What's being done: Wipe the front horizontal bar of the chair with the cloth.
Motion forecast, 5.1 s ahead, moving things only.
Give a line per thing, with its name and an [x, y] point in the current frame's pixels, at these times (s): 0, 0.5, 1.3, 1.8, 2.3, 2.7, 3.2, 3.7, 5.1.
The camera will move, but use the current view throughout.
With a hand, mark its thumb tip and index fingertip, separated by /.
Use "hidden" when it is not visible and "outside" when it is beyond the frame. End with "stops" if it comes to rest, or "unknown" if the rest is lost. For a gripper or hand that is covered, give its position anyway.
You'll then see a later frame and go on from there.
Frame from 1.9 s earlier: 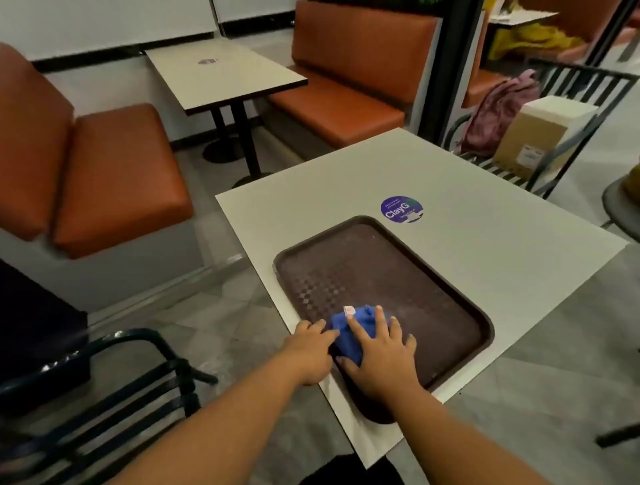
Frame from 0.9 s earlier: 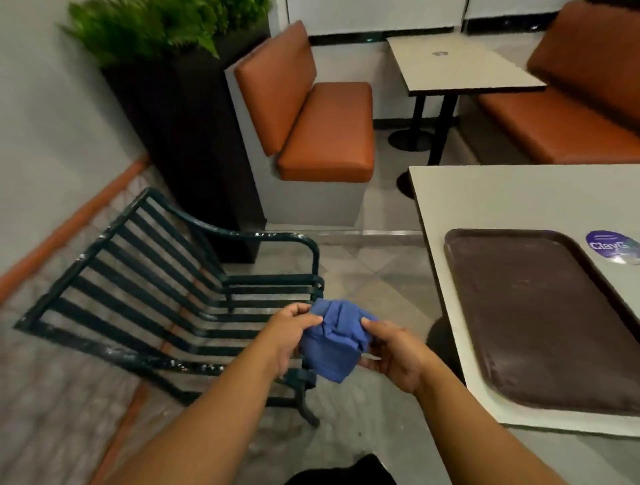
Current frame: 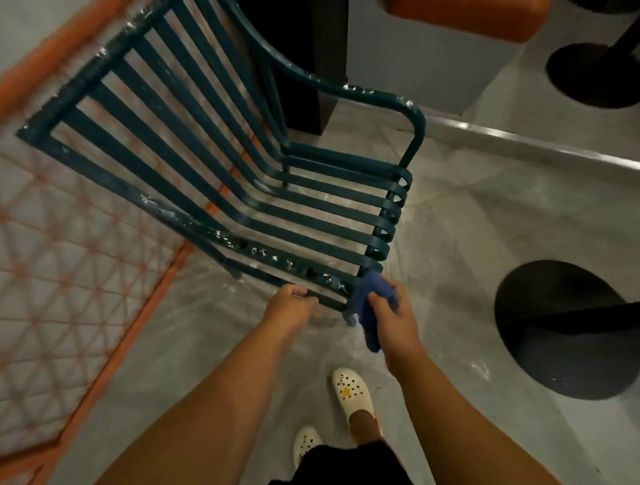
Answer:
blue cleaning cloth: [369, 305] [336, 275] [361, 301] [358, 296] [359, 298] [358, 301] [305, 259] [295, 267] [294, 268]
left hand: [317, 298]/[310, 289] [310, 284]/[315, 282] [316, 288]/[317, 284] [316, 289]/[317, 286] [342, 292]/[332, 286] [343, 292]/[332, 286] [297, 303]/[293, 290] [279, 295]/[274, 285] [254, 282]/[253, 274]
right hand: [374, 294]/[371, 282] [320, 280]/[327, 261] [343, 271]/[344, 285] [365, 282]/[351, 288] [366, 288]/[356, 290] [366, 290]/[355, 289] [304, 265]/[300, 247] [292, 266]/[301, 257] [294, 283]/[298, 250]

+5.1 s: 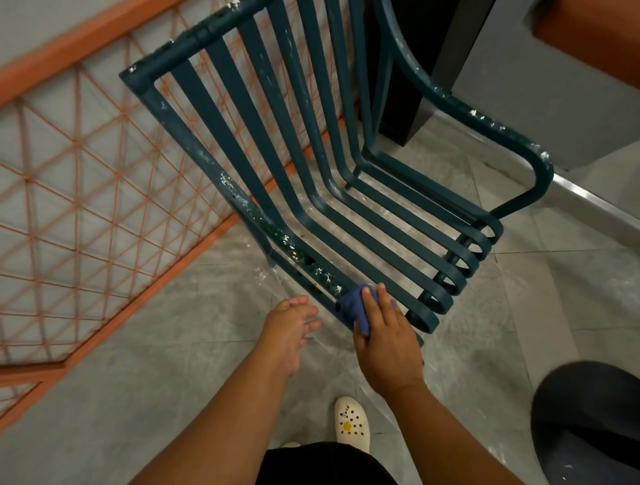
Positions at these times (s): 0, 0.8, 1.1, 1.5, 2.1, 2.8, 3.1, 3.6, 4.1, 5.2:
blue cleaning cloth: [358, 307] [332, 287] [321, 272] [319, 270] [320, 279] [319, 281] [305, 261] [307, 262] [294, 254] [318, 263]
left hand: [313, 311]/[312, 299] [302, 285]/[301, 276] [295, 285]/[291, 275] [294, 279]/[291, 270] [296, 289]/[291, 280] [287, 292]/[287, 282] [280, 280]/[278, 271] [269, 282]/[271, 273] [263, 282]/[267, 273] [300, 260]/[295, 245]
right hand: [354, 324]/[368, 288] [322, 318]/[310, 279] [316, 291]/[318, 250] [314, 290]/[313, 249] [319, 288]/[324, 255] [327, 294]/[331, 259] [305, 286]/[292, 243] [303, 292]/[285, 255] [294, 276]/[287, 235] [323, 301]/[306, 256]

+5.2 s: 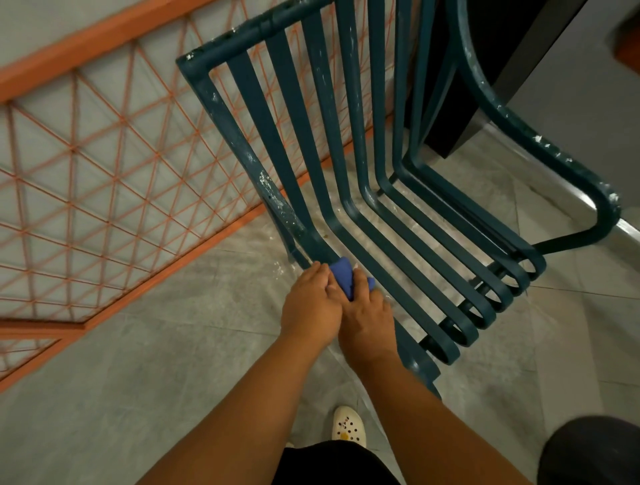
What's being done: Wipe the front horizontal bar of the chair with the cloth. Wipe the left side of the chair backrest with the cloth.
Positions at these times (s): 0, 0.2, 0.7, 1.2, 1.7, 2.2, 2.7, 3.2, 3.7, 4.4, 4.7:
blue cleaning cloth: [346, 278] [367, 315] [339, 283] [345, 298] [292, 232] [305, 240] [290, 234] [284, 220] [268, 193] [260, 184] [254, 166]
left hand: [330, 275]/[326, 257] [329, 294]/[324, 253] [318, 292]/[326, 253] [307, 285]/[320, 241] [257, 242]/[259, 201] [248, 247]/[248, 208] [246, 236]/[246, 200] [236, 214]/[235, 178] [224, 170]/[208, 132] [195, 95]/[175, 39] [184, 97]/[177, 40]
right hand: [344, 318]/[335, 269] [362, 354]/[358, 301] [330, 294]/[347, 262] [345, 266]/[336, 288] [296, 242]/[305, 213] [303, 281]/[295, 230] [290, 253]/[306, 214] [288, 235]/[305, 201] [269, 198]/[293, 172] [256, 209]/[260, 166] [247, 195]/[243, 145]

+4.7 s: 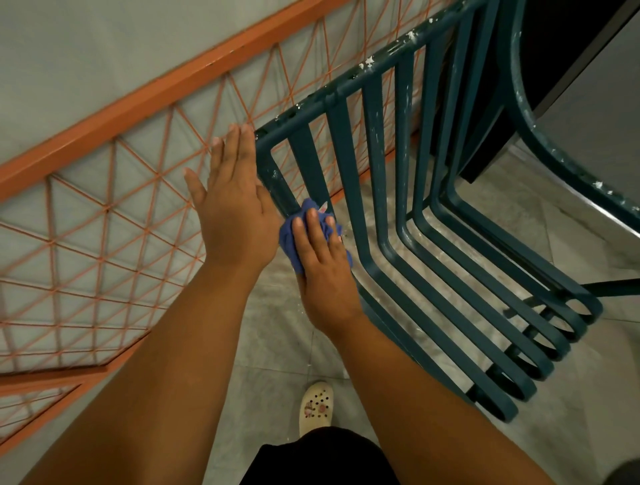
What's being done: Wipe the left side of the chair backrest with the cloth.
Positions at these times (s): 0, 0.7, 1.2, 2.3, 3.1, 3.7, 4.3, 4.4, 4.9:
blue cleaning cloth: [309, 236] [348, 289] [372, 329] [288, 197] [284, 184] [260, 145] [269, 149] [281, 186] [280, 177]
left hand: [247, 182]/[241, 125] [248, 186]/[237, 122] [247, 185]/[240, 121] [236, 189]/[239, 126] [244, 190]/[237, 127] [241, 160]/[224, 128] [237, 174]/[253, 157] [238, 175]/[246, 162] [246, 163]/[239, 131]
right hand: [300, 264]/[300, 217] [350, 330]/[329, 284] [371, 336]/[381, 315] [271, 228]/[279, 187] [269, 199]/[286, 155] [257, 165]/[271, 112] [267, 182]/[238, 133] [293, 219]/[266, 170] [276, 173]/[283, 153]

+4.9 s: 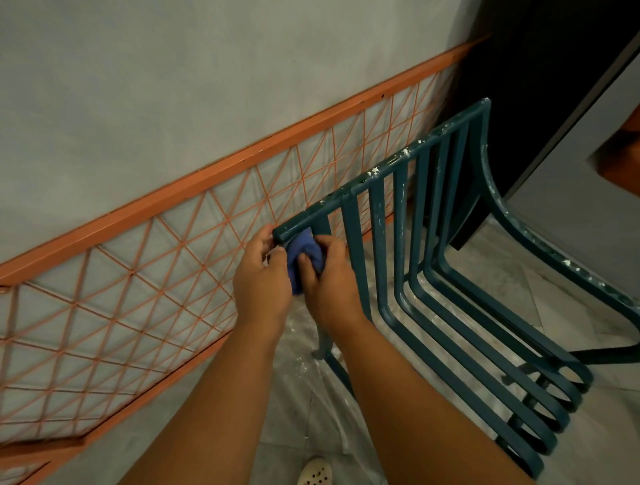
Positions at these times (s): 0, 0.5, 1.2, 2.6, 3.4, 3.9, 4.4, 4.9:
blue cleaning cloth: [304, 258] [310, 280] [292, 230] [350, 188] [365, 176] [370, 173] [361, 177] [370, 174]
left hand: [278, 247]/[273, 222] [280, 237]/[270, 222] [262, 251]/[260, 224] [290, 188]/[280, 162] [306, 156]/[297, 145] [304, 147]/[298, 136] [313, 153]/[308, 141] [327, 159]/[322, 149]
right hand: [302, 255]/[307, 239] [316, 262]/[308, 271] [278, 259]/[272, 230] [318, 189]/[317, 182] [351, 176]/[347, 170] [315, 192]/[334, 192] [335, 170]/[337, 180] [345, 188]/[336, 170]

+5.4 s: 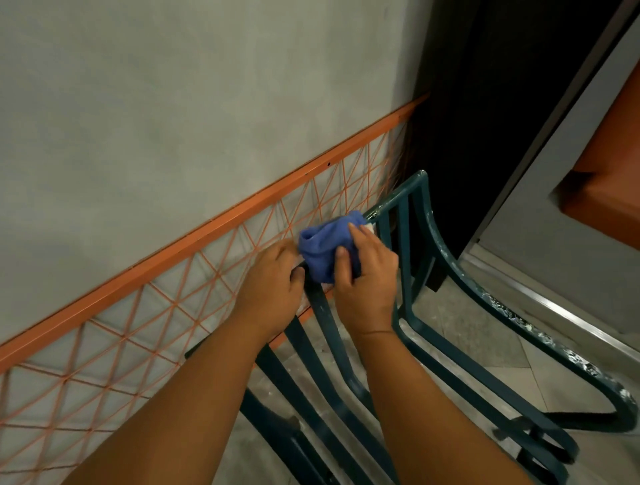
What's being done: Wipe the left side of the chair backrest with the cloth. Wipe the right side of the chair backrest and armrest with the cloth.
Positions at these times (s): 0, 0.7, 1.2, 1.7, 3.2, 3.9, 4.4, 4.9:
blue cleaning cloth: [331, 246] [346, 241] [353, 222] [349, 230] [336, 279] [357, 270] [362, 313] [364, 329]
left hand: [299, 263]/[304, 240] [300, 252]/[293, 220] [301, 252]/[298, 219] [302, 250]/[298, 217] [309, 251]/[321, 239] [352, 243]/[365, 220] [350, 253]/[358, 222] [358, 265]/[360, 223]
right hand: [341, 248]/[351, 224] [349, 253]/[332, 240] [343, 223]/[336, 224] [338, 234]/[329, 220] [329, 280]/[352, 260] [325, 275]/[352, 253] [357, 312]/[373, 301] [353, 335]/[370, 317]

